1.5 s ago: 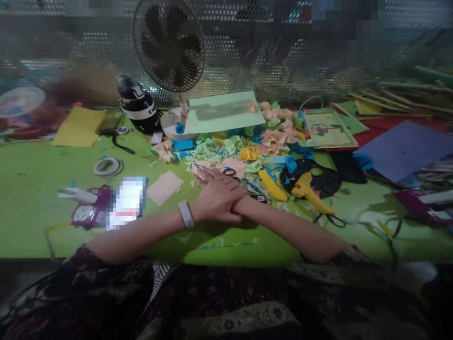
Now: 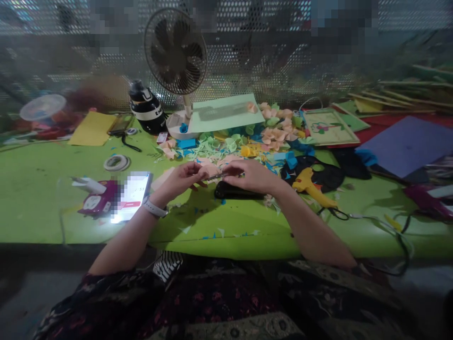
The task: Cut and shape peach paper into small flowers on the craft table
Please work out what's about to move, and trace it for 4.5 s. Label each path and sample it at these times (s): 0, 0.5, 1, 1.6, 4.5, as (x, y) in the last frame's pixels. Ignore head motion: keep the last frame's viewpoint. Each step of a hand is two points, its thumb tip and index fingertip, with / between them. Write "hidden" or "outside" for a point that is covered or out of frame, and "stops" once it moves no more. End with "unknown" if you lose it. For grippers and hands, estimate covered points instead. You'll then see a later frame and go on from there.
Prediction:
folded peach paper flower: (210, 171) (213, 171) (214, 173) (213, 175) (233, 163)
right hand: (223, 179)/(222, 175) (220, 176)/(219, 177) (219, 178)/(218, 178) (216, 179)/(216, 181) (237, 156)/(237, 160)

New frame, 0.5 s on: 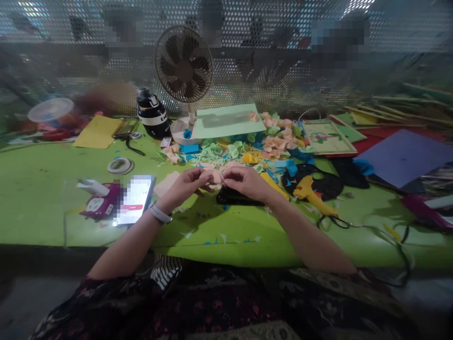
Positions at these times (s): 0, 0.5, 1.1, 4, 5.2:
black water bottle with white band: (153, 115) (153, 115) (153, 115) hidden (193, 211)
folded peach paper flower: (216, 177) (217, 179) (216, 180) (235, 170) hidden
right hand: (223, 182)/(222, 183) (222, 184)/(221, 184) (219, 185)/(219, 187) (239, 163)/(240, 167) (198, 163)/(183, 167)

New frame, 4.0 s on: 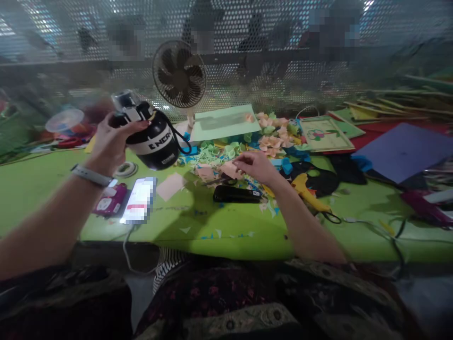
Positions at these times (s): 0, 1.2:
right hand: (232, 163)/(234, 167) (185, 166)/(176, 169)

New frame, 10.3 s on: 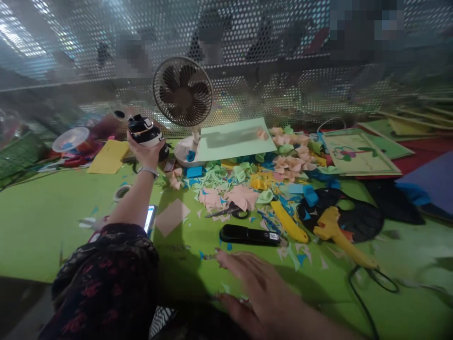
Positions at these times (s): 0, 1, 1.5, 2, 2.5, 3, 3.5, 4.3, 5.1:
folded peach paper flower: hidden hidden hidden hidden (234, 197) (230, 206) (222, 215) stops
left hand: (165, 141)/(133, 130) (151, 124)/(109, 113) unknown
right hand: (223, 296)/(215, 252) (206, 303)/(197, 263) (206, 304)/(198, 271) (240, 217)/(238, 209) (238, 204)/(238, 191) (229, 209)/(232, 195) (227, 216)/(226, 207) (228, 223)/(226, 210) (226, 227)/(225, 213)

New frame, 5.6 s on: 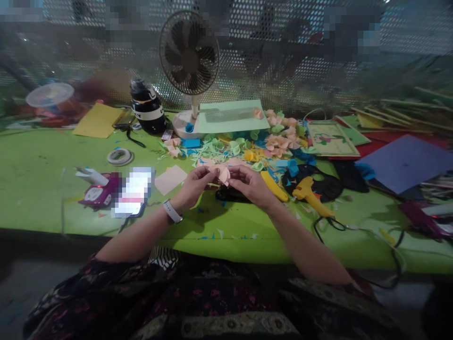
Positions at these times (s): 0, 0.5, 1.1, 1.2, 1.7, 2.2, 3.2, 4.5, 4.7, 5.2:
folded peach paper flower: (224, 176) (224, 176) (228, 182) (227, 183) (228, 185) (227, 187) (224, 183) (226, 180) (223, 178) (223, 183)
left hand: (223, 169)/(218, 175) (223, 170)/(217, 176) (226, 174)/(224, 182) (225, 174)/(223, 184) (231, 189)/(228, 187) (231, 186)/(226, 189) (230, 190)/(224, 194) (224, 179)/(224, 178) (220, 174)/(220, 174) (222, 178)/(221, 182)
right hand: (226, 182)/(224, 173) (226, 182)/(224, 173) (227, 184)/(223, 175) (226, 186)/(222, 176) (229, 186)/(223, 180) (227, 180)/(228, 183) (232, 174)/(231, 179) (235, 175)/(232, 179) (234, 177)/(232, 181) (230, 180)/(231, 178)

